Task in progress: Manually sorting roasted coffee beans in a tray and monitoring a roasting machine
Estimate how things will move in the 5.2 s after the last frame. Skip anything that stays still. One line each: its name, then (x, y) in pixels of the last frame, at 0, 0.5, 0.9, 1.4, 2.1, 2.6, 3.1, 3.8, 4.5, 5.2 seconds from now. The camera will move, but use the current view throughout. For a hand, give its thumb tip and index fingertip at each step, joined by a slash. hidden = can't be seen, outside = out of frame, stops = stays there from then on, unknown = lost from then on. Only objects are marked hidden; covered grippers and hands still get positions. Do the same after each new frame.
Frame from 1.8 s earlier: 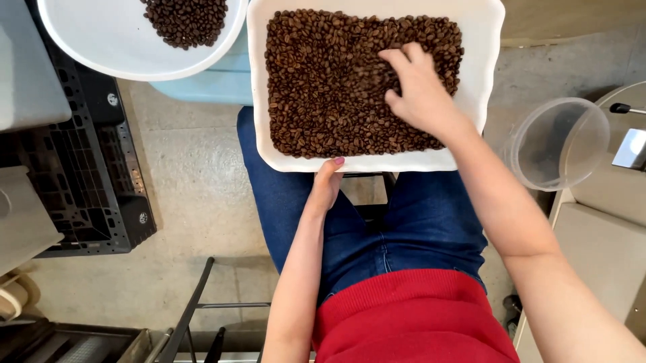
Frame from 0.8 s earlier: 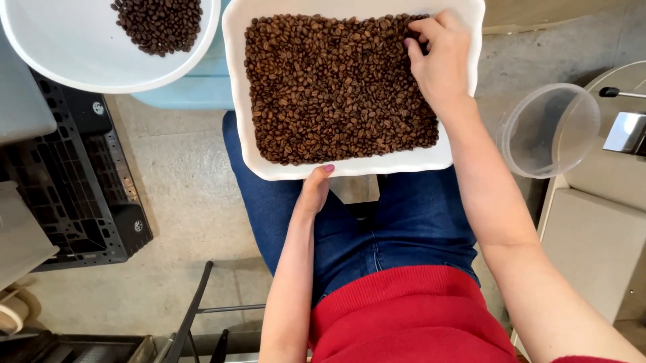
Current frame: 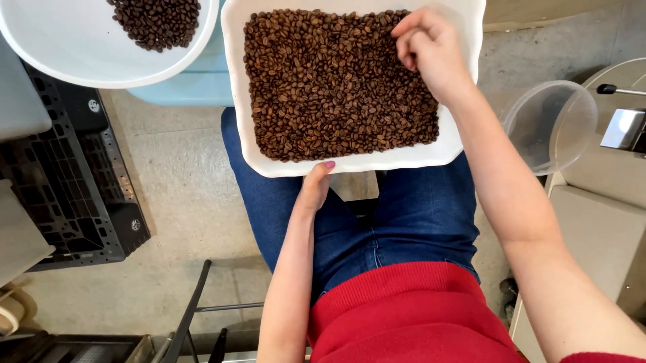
right hand: (415, 48)/(395, 35) (368, 53)/(367, 53) (366, 53)/(362, 56) (332, 67)/(327, 66) (355, 50)/(340, 57) (323, 77)/(319, 67) (328, 66)/(330, 70) (342, 101)/(339, 96) (347, 88)/(342, 99) (377, 60)/(381, 74)

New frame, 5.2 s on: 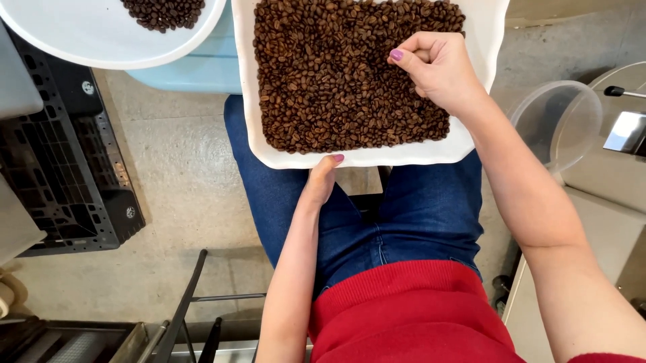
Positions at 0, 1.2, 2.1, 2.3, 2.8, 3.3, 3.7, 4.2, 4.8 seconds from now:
right hand: (392, 51)/(396, 66) (397, 82)/(395, 87) (345, 118)/(332, 112) (345, 113)/(336, 110) (369, 81)/(361, 98) (335, 90)/(331, 84) (358, 74)/(355, 89) (315, 37)/(312, 34) (321, 28)/(324, 35)

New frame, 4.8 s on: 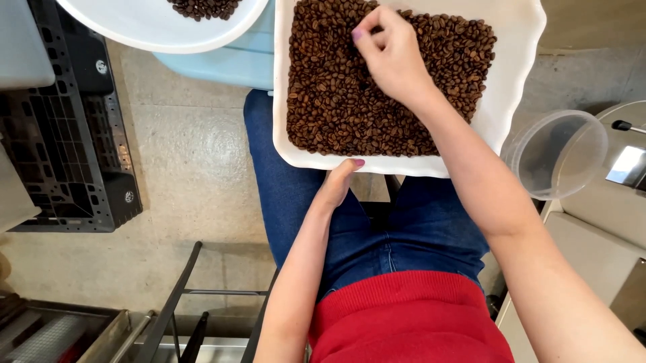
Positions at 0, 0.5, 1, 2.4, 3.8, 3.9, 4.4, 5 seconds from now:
right hand: (359, 35)/(361, 42) (336, 42)/(333, 34) (345, 33)/(350, 42) (380, 75)/(368, 88) (444, 62)/(432, 75) (421, 70)/(411, 70) (404, 74)/(405, 70) (464, 77)/(455, 82)

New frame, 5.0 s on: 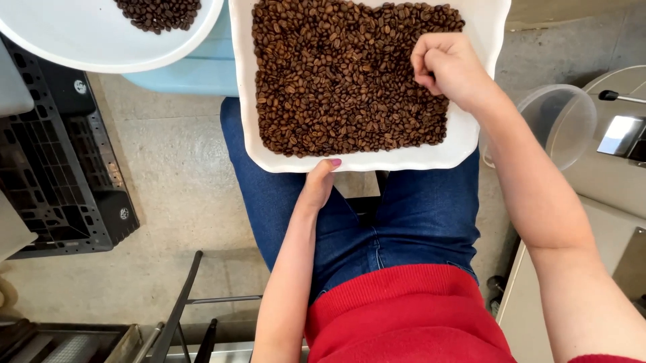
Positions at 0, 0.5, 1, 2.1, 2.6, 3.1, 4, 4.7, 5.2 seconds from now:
right hand: (431, 65)/(422, 71) (423, 81)/(415, 84) (430, 84)/(422, 85) (438, 88)/(430, 105) (437, 80)/(413, 90) (446, 59)/(430, 72) (434, 63)/(432, 75) (405, 74)/(402, 73) (433, 40)/(424, 48)

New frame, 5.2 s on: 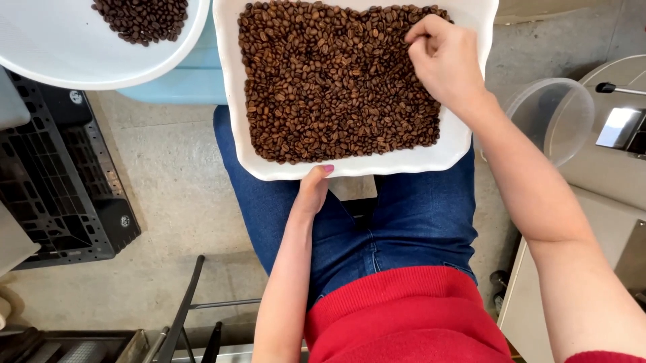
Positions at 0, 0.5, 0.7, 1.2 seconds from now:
right hand: (420, 41)/(411, 49) (412, 37)/(409, 36) (435, 45)/(430, 50) (447, 62)/(434, 77)

